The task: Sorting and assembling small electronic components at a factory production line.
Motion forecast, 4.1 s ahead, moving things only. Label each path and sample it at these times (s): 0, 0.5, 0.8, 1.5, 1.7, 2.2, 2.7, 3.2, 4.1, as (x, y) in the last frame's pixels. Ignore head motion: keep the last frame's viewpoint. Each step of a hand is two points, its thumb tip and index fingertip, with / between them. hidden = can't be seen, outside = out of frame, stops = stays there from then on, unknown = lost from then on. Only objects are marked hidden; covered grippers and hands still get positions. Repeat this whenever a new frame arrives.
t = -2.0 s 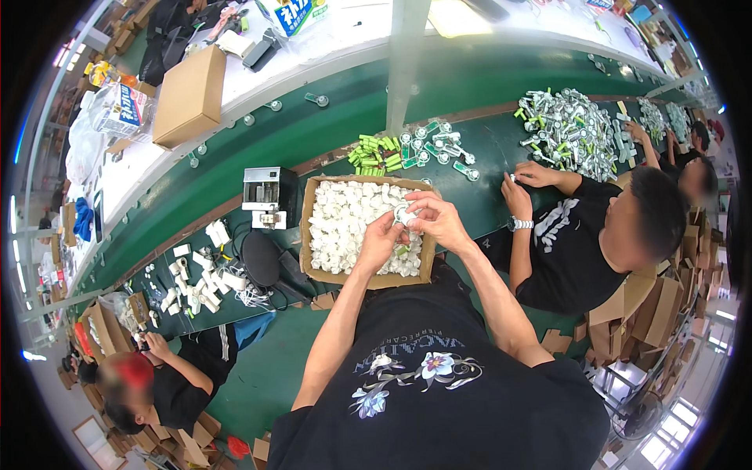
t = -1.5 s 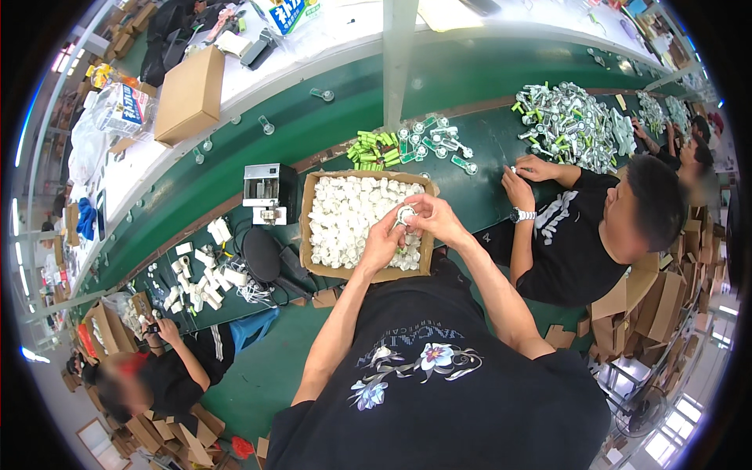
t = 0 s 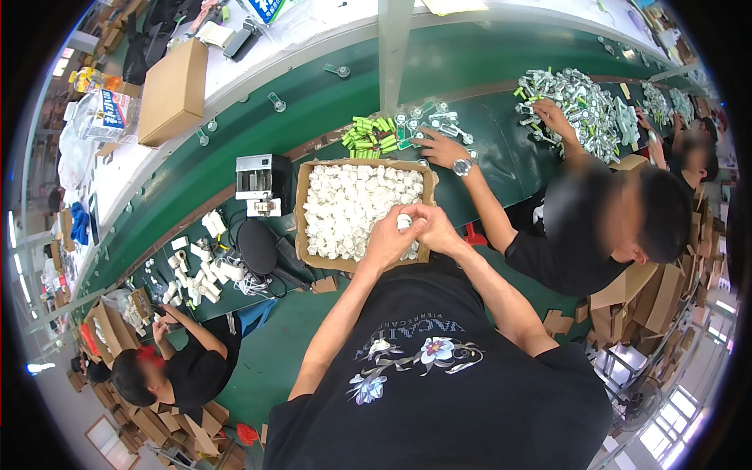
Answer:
green circuit board with round head: (404, 226) (417, 197) hidden hidden hidden hidden hidden hidden hidden
white plastic cap: (404, 221) (421, 191) hidden hidden hidden hidden hidden hidden hidden
green circuit board with round head: hidden hidden hidden (507, 107) (488, 92) (364, 220) (363, 232) (363, 226) (380, 221)
left hand: (414, 212)/(412, 209) (423, 207)/(410, 183) (393, 212)/(386, 199) (379, 224)/(379, 215) (384, 218)/(383, 208) (377, 216)/(376, 210) (370, 235)/(358, 217) (353, 218)/(369, 211) (387, 226)/(388, 214)
right hand: (404, 226)/(402, 214) (420, 202)/(418, 187) (473, 82)/(485, 74) (510, 107)/(514, 107) (485, 98)/(493, 95) (385, 230)/(379, 217) (385, 220)/(385, 206) (398, 220)/(393, 209) (387, 223)/(384, 210)

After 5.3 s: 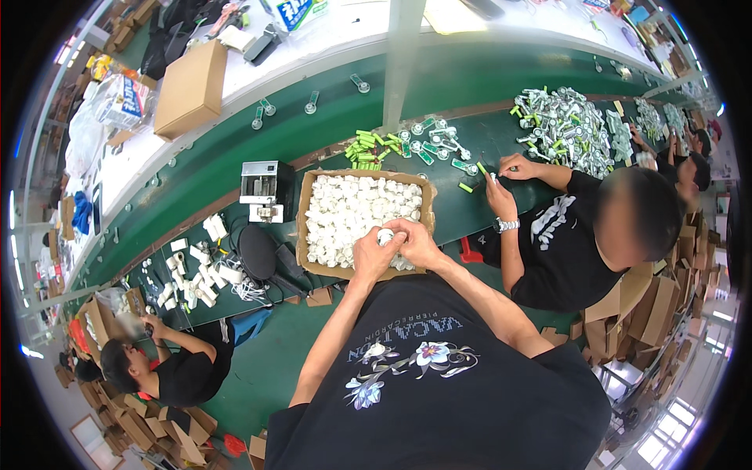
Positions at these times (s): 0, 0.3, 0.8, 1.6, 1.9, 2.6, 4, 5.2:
green circuit board with round head: (385, 239) (391, 227) (391, 223) (394, 230) (395, 230) (391, 224) (383, 233) (389, 251)
white plastic cap: (385, 235) (391, 226) (393, 221) (396, 227) (398, 228) (394, 221) (406, 236) (396, 239)
left hand: (404, 235)/(385, 236) (396, 221)/(399, 226) (373, 207)/(396, 210) (377, 214)/(404, 234) (384, 218)/(402, 236) (385, 216)/(398, 222) (372, 220)/(396, 215) (380, 232)/(396, 243)
right hand: (397, 240)/(385, 226) (397, 232)/(390, 219) (393, 228)/(393, 212) (395, 232)/(394, 218) (394, 233)/(393, 221) (392, 229)/(390, 214) (416, 234)/(405, 227) (394, 245)/(396, 230)

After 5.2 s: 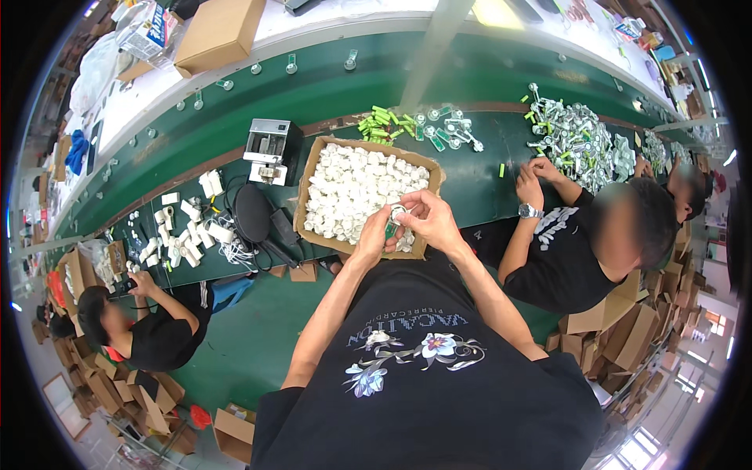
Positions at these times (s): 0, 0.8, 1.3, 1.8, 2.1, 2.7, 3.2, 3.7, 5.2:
green circuit board with round head: (395, 221) (397, 218) (396, 211) (512, 73) (512, 73) hidden hidden hidden hidden
white plastic cap: (401, 213) (397, 214) (395, 209) (494, 86) (494, 86) hidden hidden hidden hidden
green circuit board with round head: hidden hidden hidden hidden hidden (505, 115) (398, 166) (359, 192) (377, 199)
left hand: (386, 203)/(401, 217) (414, 212)/(405, 211) (409, 206)/(400, 208) (390, 207)/(382, 191) (377, 212)/(371, 204) (375, 204)/(372, 199) (393, 166)/(395, 151) (349, 173)/(362, 172) (383, 207)/(380, 182)
right hand: (400, 217)/(403, 203) (399, 219)/(398, 211) (400, 214)/(399, 209) (490, 98)/(494, 97) (506, 130)/(517, 126) (501, 120)/(504, 114) (422, 168)/(414, 160) (394, 212)/(399, 203) (391, 201)/(387, 190)

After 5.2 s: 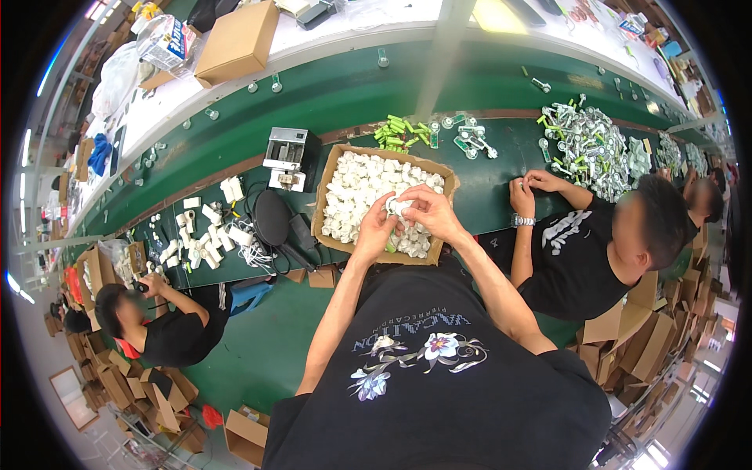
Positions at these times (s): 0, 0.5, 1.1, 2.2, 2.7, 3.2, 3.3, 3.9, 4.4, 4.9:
green circuit board with round head: (391, 209) (398, 210) (403, 210) (400, 213) (402, 213) (402, 215) (403, 213) (401, 217) (420, 194) (472, 108)
white plastic cap: (401, 207) (402, 207) (404, 206) (400, 211) (403, 209) (402, 211) (402, 209) (400, 215) (427, 182) (480, 103)
left hand: (397, 217)/(394, 193) (402, 219)/(401, 193) (399, 216)/(408, 194) (410, 207)/(402, 203) (386, 196)/(408, 203) (384, 200)/(404, 203) (389, 203)/(407, 210) (414, 207)/(411, 212) (408, 199)/(401, 182) (398, 216)/(395, 207)
right hand: (405, 210)/(401, 200) (406, 211)/(406, 199) (406, 212)/(404, 199) (405, 214)/(401, 203) (405, 211)/(403, 204) (404, 211)/(403, 205) (403, 212)/(402, 203) (405, 216)/(401, 210) (427, 185)/(426, 171) (486, 101)/(478, 96)

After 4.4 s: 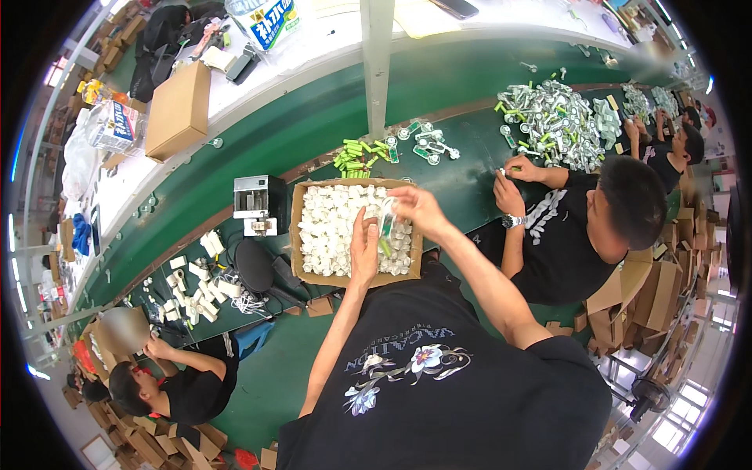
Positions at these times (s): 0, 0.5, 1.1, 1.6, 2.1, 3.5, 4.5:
green circuit board with round head: (387, 217) (422, 117) (444, 60) (444, 60) (444, 60) hidden hidden
white plastic cap: (390, 204) (429, 110) (449, 58) (449, 58) (449, 58) hidden hidden
green circuit board with round head: hidden hidden hidden (478, 122) (363, 221) (372, 237) (374, 240)
left hand: (375, 225)/(367, 208) (371, 241)/(368, 232) (353, 253)/(351, 248) (357, 252)/(355, 247) (373, 228)/(357, 207) (379, 243)/(371, 219) (363, 233)/(373, 223)
right hand: (391, 207)/(388, 192) (435, 107)/(426, 103) (470, 111)/(481, 108) (478, 125)/(481, 116) (364, 220)/(363, 205) (380, 236)/(377, 231) (376, 234)/(381, 224)

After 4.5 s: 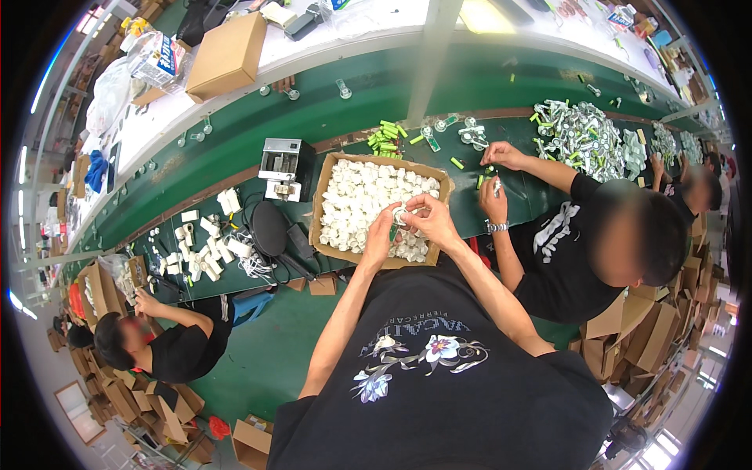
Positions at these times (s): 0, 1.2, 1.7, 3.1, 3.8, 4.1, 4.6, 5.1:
green circuit board with round head: (398, 220) (405, 215) (397, 218) (398, 215) (393, 216) (395, 215) (426, 175) hidden
white plastic cap: (401, 215) (406, 213) (400, 217) (399, 213) (393, 214) (397, 212) (434, 164) hidden
left hand: (390, 210)/(400, 203) (398, 214)/(405, 213) (395, 210)/(398, 219) (379, 198)/(405, 203) (399, 204)/(394, 210) (401, 204)/(400, 215) (388, 196)/(384, 182) (381, 230)/(375, 221)
right hand: (403, 213)/(409, 205) (402, 221)/(399, 210) (392, 222)/(392, 215) (401, 215)/(401, 209) (397, 217)/(393, 208) (398, 214)/(397, 207) (433, 165)/(435, 151) (500, 130)/(506, 121)

